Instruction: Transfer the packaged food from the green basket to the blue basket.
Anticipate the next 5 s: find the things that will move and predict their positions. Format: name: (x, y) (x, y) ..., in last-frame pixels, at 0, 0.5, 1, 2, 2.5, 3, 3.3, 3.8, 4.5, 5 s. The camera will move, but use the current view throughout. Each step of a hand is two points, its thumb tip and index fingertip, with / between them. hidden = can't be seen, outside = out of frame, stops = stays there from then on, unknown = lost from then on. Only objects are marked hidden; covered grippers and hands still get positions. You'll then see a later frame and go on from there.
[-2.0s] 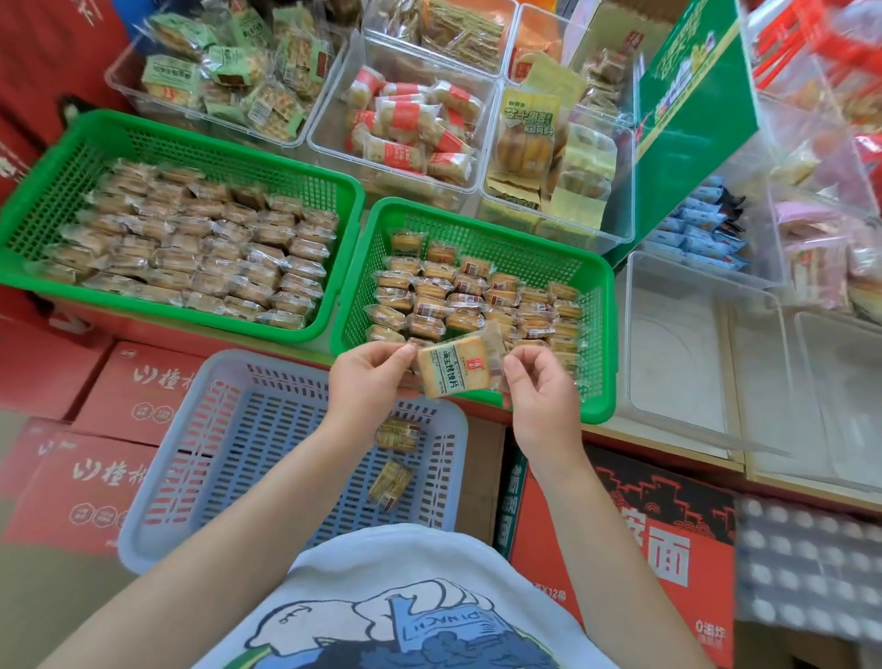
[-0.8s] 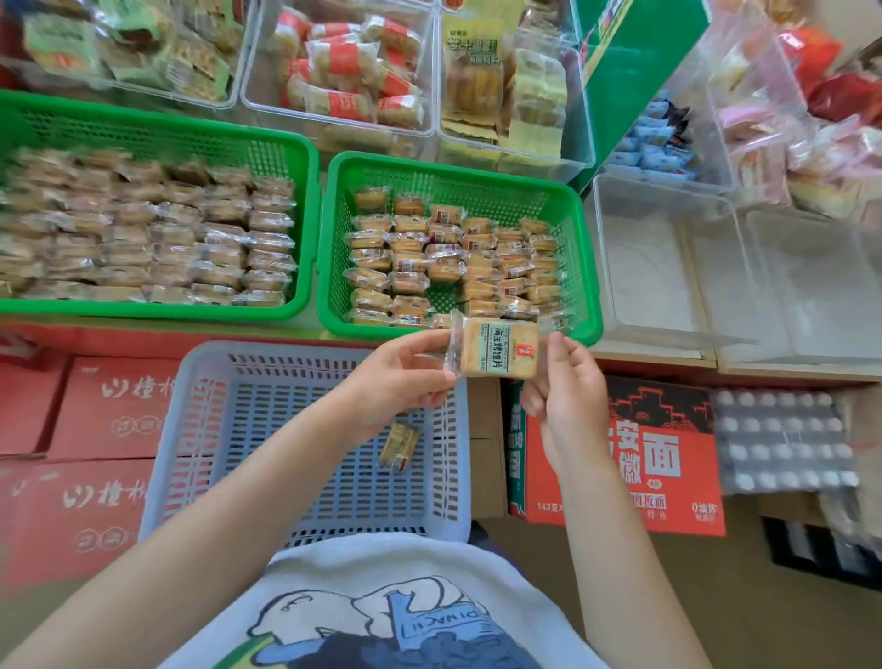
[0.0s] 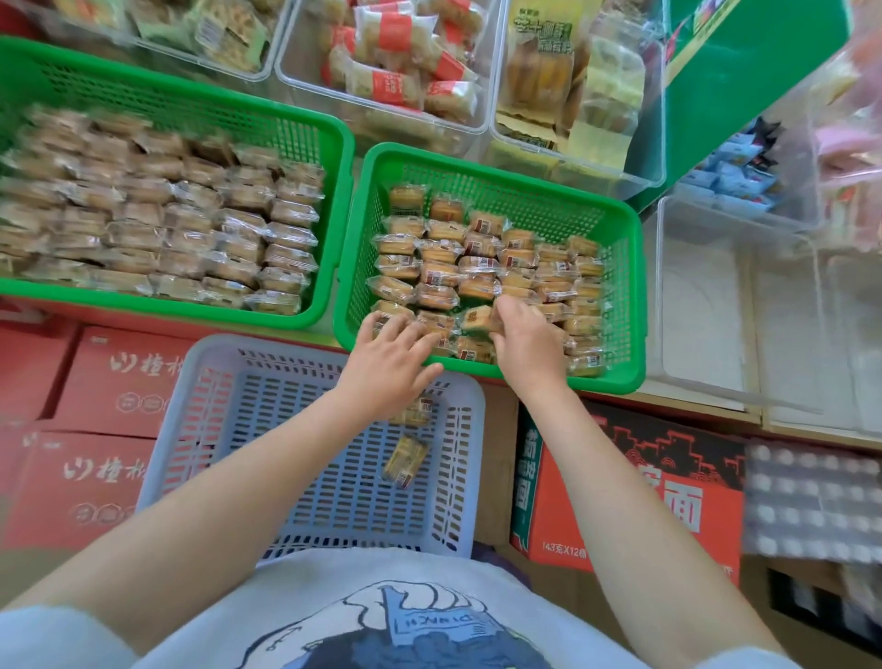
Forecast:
clear-wrapped cracker packet: (474, 350) (474, 350) (474, 350) (472, 339) (467, 344) (487, 331) (527, 316) (480, 365) (498, 418) (530, 402)
left hand: (441, 360)/(432, 337) (442, 363)/(437, 330) (475, 365)/(468, 321) (457, 359)/(444, 329) (454, 358)/(446, 332) (452, 357)/(442, 338) (469, 354)/(464, 312) (436, 326)/(448, 318) (435, 374)/(443, 387) (473, 415)/(485, 390)
right hand: (499, 333)/(499, 319) (497, 323)/(484, 317) (492, 345)/(495, 345) (501, 319)/(496, 325) (470, 349)/(479, 332) (509, 334)/(515, 338) (563, 336)/(572, 335) (521, 369)/(516, 351) (558, 385)/(557, 402) (592, 371)/(594, 378)

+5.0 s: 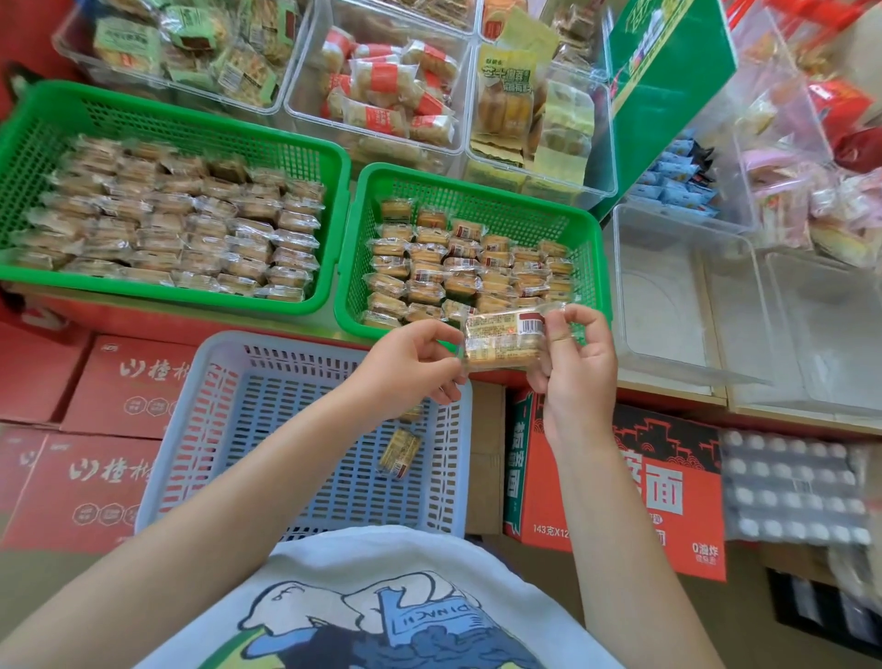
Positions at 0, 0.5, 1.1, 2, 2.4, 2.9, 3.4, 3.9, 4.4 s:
clear-wrapped cracker packet: (503, 339) (501, 332) (465, 322) (452, 328) hidden hidden hidden hidden hidden
clear-wrapped cracker packet: hidden hidden (424, 328) (424, 328) (424, 328) (425, 320) (453, 286) (458, 308) (460, 300)
left hand: (458, 360)/(467, 337) (443, 352)/(458, 326) (431, 348)/(409, 333) (427, 345)/(410, 330) (420, 347)/(411, 315) (405, 349)/(399, 306) (431, 294)/(427, 270) (418, 292)/(433, 290) (416, 276)/(440, 281)
right hand: (552, 313)/(555, 318) (508, 325)/(508, 319) (476, 325)/(469, 310) (464, 327)/(448, 315) (435, 330)/(444, 329) (446, 321)/(446, 322) (484, 287)/(468, 283) (484, 283)/(473, 280) (493, 282)/(490, 284)

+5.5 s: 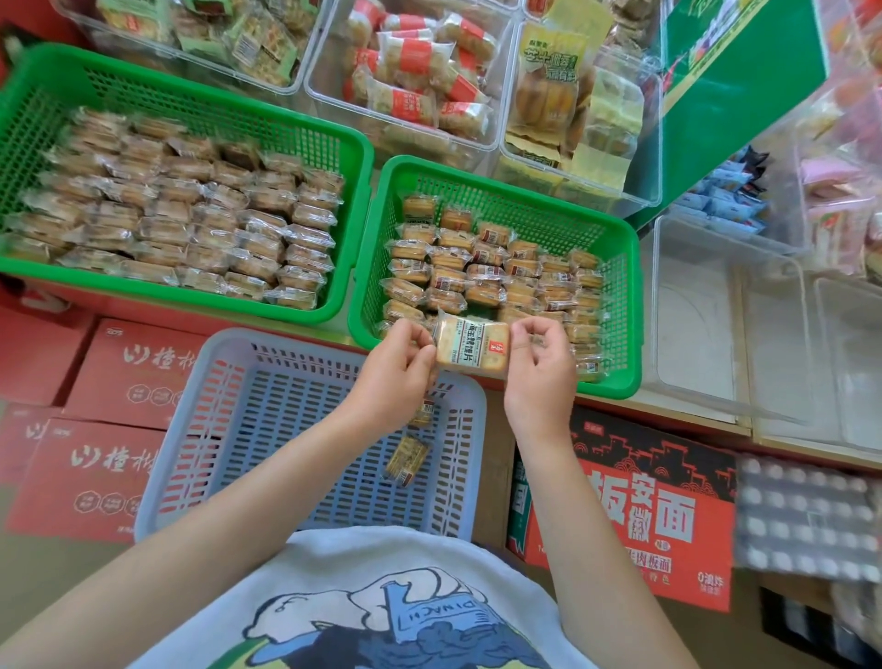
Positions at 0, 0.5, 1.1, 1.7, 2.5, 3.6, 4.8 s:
clear-wrapped cracker packet: (473, 345) (480, 305) (454, 331) (440, 343) stops
clear-wrapped cracker packet: (442, 318) (442, 318) (442, 318) (442, 318) (443, 320) (486, 315) (442, 402)
left hand: (430, 343)/(432, 351) (439, 327)/(442, 306) (424, 333)/(421, 334) (421, 332)/(420, 321) (433, 345)/(432, 334) (442, 301)/(457, 286) (412, 348)/(410, 360)
right hand: (520, 323)/(513, 329) (502, 307)/(492, 305) (469, 341)/(474, 320) (445, 335)/(457, 324) (451, 326)/(466, 315) (527, 323)/(493, 314) (481, 389)/(498, 382)

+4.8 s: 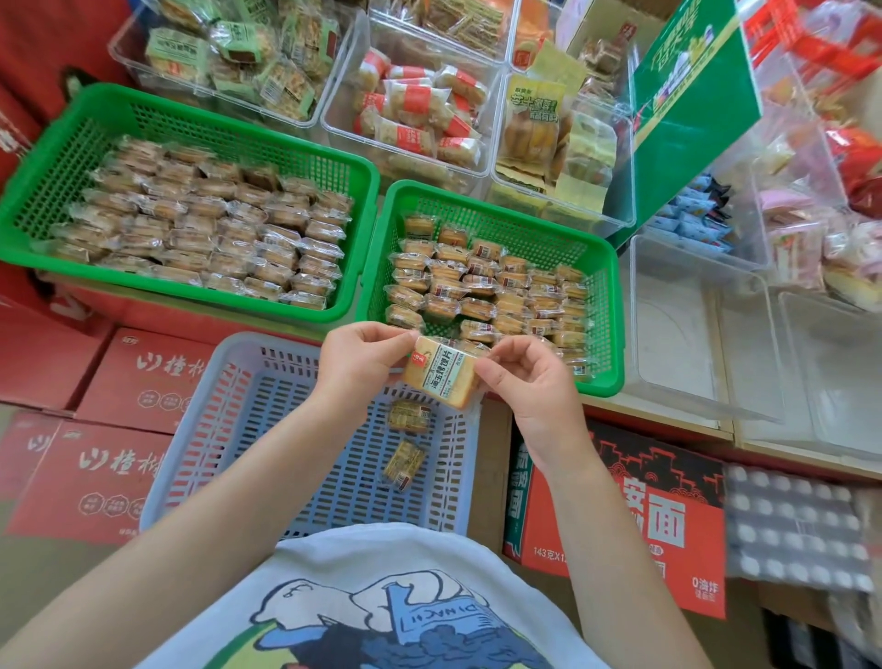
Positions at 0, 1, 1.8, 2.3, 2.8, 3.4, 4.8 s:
clear-wrapped cracker packet: (442, 371) (475, 343) (460, 312) (451, 311) (439, 316) (441, 324) (441, 324)
clear-wrapped cracker packet: (441, 308) (441, 308) (441, 308) (441, 308) (441, 308) (447, 297) (480, 358)
left hand: (415, 331)/(414, 341) (430, 332)/(430, 335) (422, 307)/(425, 309) (415, 330)/(408, 330) (437, 334)/(430, 317) (442, 336)/(436, 310) (455, 333)/(457, 336)
right hand: (477, 363)/(491, 356) (521, 315)/(526, 306) (464, 322)/(471, 312) (465, 322)/(460, 300) (458, 303)/(460, 301) (460, 293)/(460, 298) (483, 333)/(447, 337)

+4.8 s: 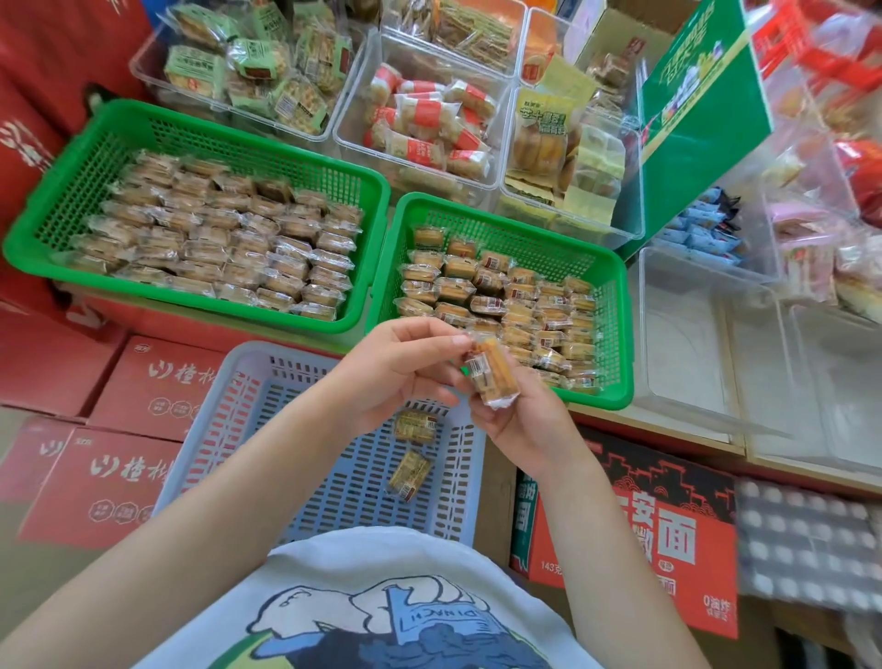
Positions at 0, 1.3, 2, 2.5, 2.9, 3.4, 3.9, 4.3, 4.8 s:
clear-wrapped cracker packet: (491, 372) (436, 411) (414, 449) stops
clear-wrapped cracker packet: (452, 313) (452, 313) (452, 313) (452, 313) (452, 313) (452, 313) (453, 299) (475, 272) (481, 309)
left hand: (466, 349)/(468, 352) (400, 407)/(409, 393) (417, 377)/(431, 382) (441, 342)/(429, 340) (439, 338)/(426, 324) (438, 334)/(435, 327) (428, 330)/(425, 304) (427, 331)/(427, 301) (466, 284)/(464, 282)
right hand: (493, 348)/(457, 351) (454, 401)/(450, 421) (478, 400)/(470, 405) (456, 334)/(449, 331) (467, 325)/(458, 299) (457, 312)/(463, 289) (463, 297)/(467, 284) (489, 269)/(494, 262) (499, 312)/(498, 310)

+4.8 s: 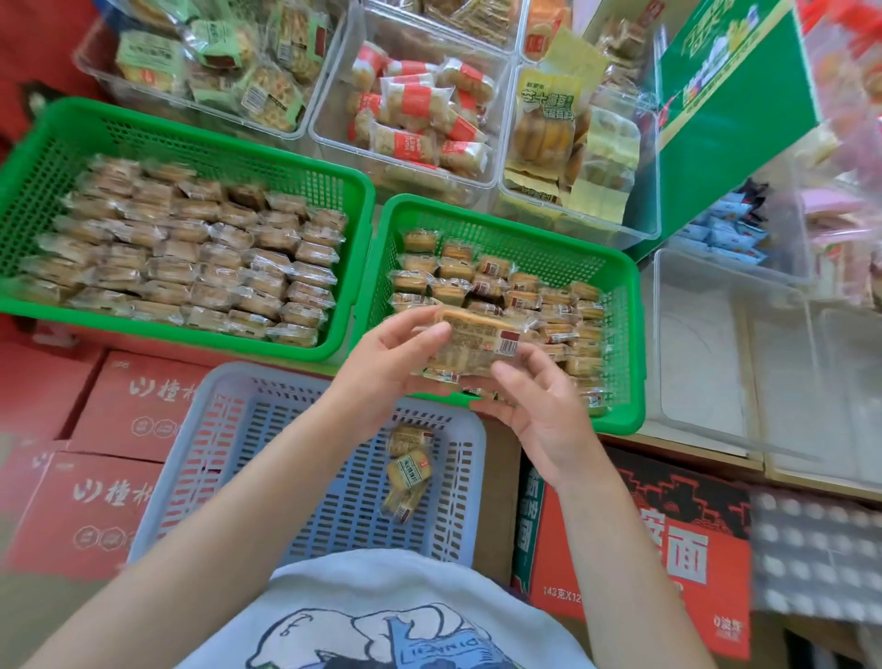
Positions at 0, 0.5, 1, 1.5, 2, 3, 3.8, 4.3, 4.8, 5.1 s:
clear-wrapped cracker packet: (473, 342) (454, 395) (454, 409) (465, 364) (497, 310) (442, 299) stops
clear-wrapped cracker packet: (449, 291) (449, 291) (449, 291) (449, 291) (449, 291) (449, 291) (448, 289) (483, 243) (470, 356) (477, 388)
left hand: (451, 325)/(452, 314) (416, 361)/(434, 363) (410, 382)/(426, 387) (442, 390)/(440, 348) (389, 352)/(407, 326) (412, 325)/(420, 296) (420, 329)/(434, 300) (422, 324)/(432, 287) (440, 330)/(457, 330) (438, 382)/(466, 360)
right hand: (491, 356)/(490, 348) (498, 381)/(484, 382) (499, 396)/(488, 397) (494, 366)/(465, 368) (505, 323)/(503, 325) (456, 307)/(454, 295) (451, 276)/(451, 277) (511, 223)/(508, 225) (511, 341)/(496, 345) (524, 361)/(486, 369)

